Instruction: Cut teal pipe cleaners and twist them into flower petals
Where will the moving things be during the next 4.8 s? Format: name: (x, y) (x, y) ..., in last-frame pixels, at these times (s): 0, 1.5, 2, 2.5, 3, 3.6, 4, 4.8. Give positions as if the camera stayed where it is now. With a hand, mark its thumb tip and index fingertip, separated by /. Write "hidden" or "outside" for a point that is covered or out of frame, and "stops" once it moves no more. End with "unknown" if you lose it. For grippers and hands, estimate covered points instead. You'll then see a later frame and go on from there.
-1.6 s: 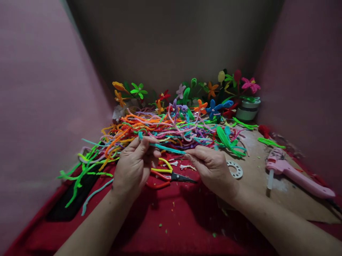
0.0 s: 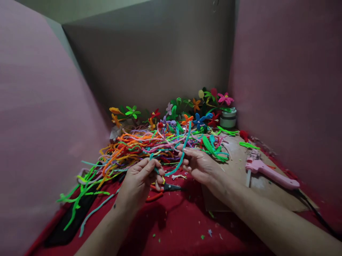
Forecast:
teal pipe cleaner: (177, 166) (163, 158) (165, 159) (164, 158) (165, 161) (163, 160) (170, 153) (164, 151)
left hand: (157, 162)/(160, 166) (161, 148)/(161, 150) (164, 149)/(165, 152) (164, 150)/(166, 153) (162, 149)/(164, 149) (161, 148)/(162, 149) (176, 160)/(177, 161) (175, 158)/(174, 163)
right hand: (183, 151)/(182, 150) (172, 177)/(170, 184) (174, 165)/(166, 168) (169, 172)/(169, 179) (170, 173)/(173, 182) (170, 179)/(171, 182) (176, 166)/(177, 166) (176, 168)/(174, 172)

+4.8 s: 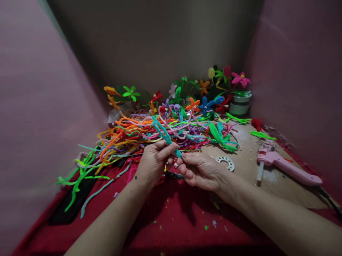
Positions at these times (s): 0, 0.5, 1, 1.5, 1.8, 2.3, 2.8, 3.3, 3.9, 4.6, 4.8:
teal pipe cleaner: (166, 137) (168, 137) (168, 144) (176, 150) (188, 139) (187, 139) (188, 141) (183, 150) (186, 162) (180, 164) (182, 157)
left hand: (178, 146)/(177, 151) (182, 149)/(179, 155) (175, 143)/(173, 149) (182, 148)/(178, 154) (193, 159)/(187, 160) (188, 161)/(183, 167) (187, 160)/(183, 165) (185, 155)/(182, 155) (179, 164)/(176, 169) (178, 157)/(181, 154) (181, 159)/(181, 163)
right hand: (179, 157)/(177, 161) (180, 156)/(179, 164) (177, 159)/(182, 165) (178, 159)/(181, 163) (186, 148)/(185, 151) (184, 150)/(187, 154) (185, 151)/(187, 156) (182, 160)/(187, 164) (183, 165)/(188, 171) (184, 158)/(183, 163) (184, 161)/(185, 167)

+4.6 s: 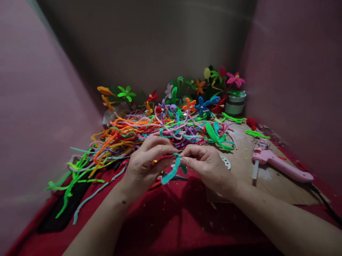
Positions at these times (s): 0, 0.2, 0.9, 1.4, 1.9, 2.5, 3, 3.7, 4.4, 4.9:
teal pipe cleaner: (176, 165) (178, 158) (177, 143) (183, 153) (175, 157) (176, 163) (180, 163) (179, 163) (188, 149) (188, 148)
left hand: (174, 158)/(176, 155) (177, 160)/(177, 164) (173, 154)/(175, 153) (172, 159)/(176, 164) (171, 155)/(170, 162) (179, 155)/(175, 162) (177, 155)/(176, 159) (177, 155)/(174, 161) (177, 153)/(179, 149) (185, 171)/(189, 169)
right hand: (180, 159)/(180, 163) (180, 162)/(182, 168) (180, 157)/(183, 164) (179, 162)/(180, 168) (178, 161)/(175, 162) (178, 162)/(179, 167) (175, 164)/(177, 171) (177, 168)/(178, 173) (184, 151)/(182, 151) (183, 153)/(184, 152)

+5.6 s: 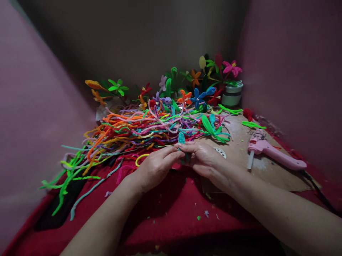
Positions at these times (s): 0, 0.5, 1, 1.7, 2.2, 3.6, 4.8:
teal pipe cleaner: (182, 142) (178, 145) (175, 145) (175, 145) (176, 146) (180, 148) (181, 147)
left hand: (177, 162)/(186, 158) (178, 159)/(182, 159) (174, 155)/(175, 157) (176, 154)/(172, 142) (180, 155)/(173, 157) (176, 161)/(177, 146) (179, 152)/(177, 160)
right hand: (178, 147)/(178, 147) (180, 152)/(183, 154) (179, 153)/(177, 158) (178, 151)/(176, 154) (176, 153)/(175, 155) (176, 148)/(178, 148) (176, 147)/(182, 152)

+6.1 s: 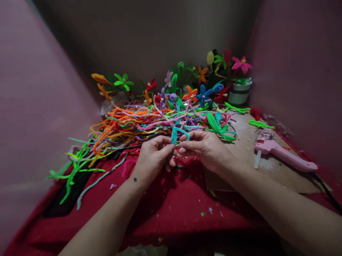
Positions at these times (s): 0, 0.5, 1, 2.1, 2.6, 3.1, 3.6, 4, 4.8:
teal pipe cleaner: (178, 134) (180, 137) (181, 138) (181, 138) (179, 139) (179, 138) (183, 139) (184, 145) (186, 149)
left hand: (178, 144)/(176, 146) (182, 147)/(180, 149) (183, 149)/(181, 151) (180, 149)/(181, 146) (182, 150)/(181, 145) (181, 147)/(179, 142) (184, 149)/(184, 144) (183, 151)/(184, 152) (187, 157)/(185, 162)
right hand: (181, 143)/(183, 141) (181, 144)/(187, 143) (181, 142)/(187, 144) (179, 147)/(186, 148) (180, 145)/(184, 153) (179, 143)/(182, 148) (180, 143)/(180, 144) (183, 139)/(183, 144) (183, 137)/(187, 147)

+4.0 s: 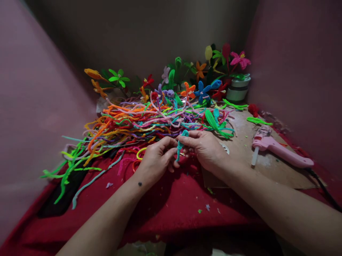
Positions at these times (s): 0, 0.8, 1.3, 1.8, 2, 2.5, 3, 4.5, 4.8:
teal pipe cleaner: (181, 143) (183, 147) (178, 138) (174, 153) (175, 154) (176, 158) (173, 151) (174, 155) (173, 150)
left hand: (180, 149)/(181, 150) (184, 155)/(182, 160) (181, 147)/(177, 153) (175, 142)/(174, 145) (173, 144)/(175, 145) (176, 143)/(176, 151) (175, 149)/(174, 151) (179, 149)/(174, 157) (179, 146)/(172, 155)
right hand: (180, 137)/(181, 141) (180, 135)/(184, 144) (178, 140)/(178, 146) (172, 153)/(177, 161) (173, 153)/(180, 160) (172, 158)/(180, 164) (172, 158)/(177, 162) (178, 158)/(179, 167) (179, 153)/(177, 160)

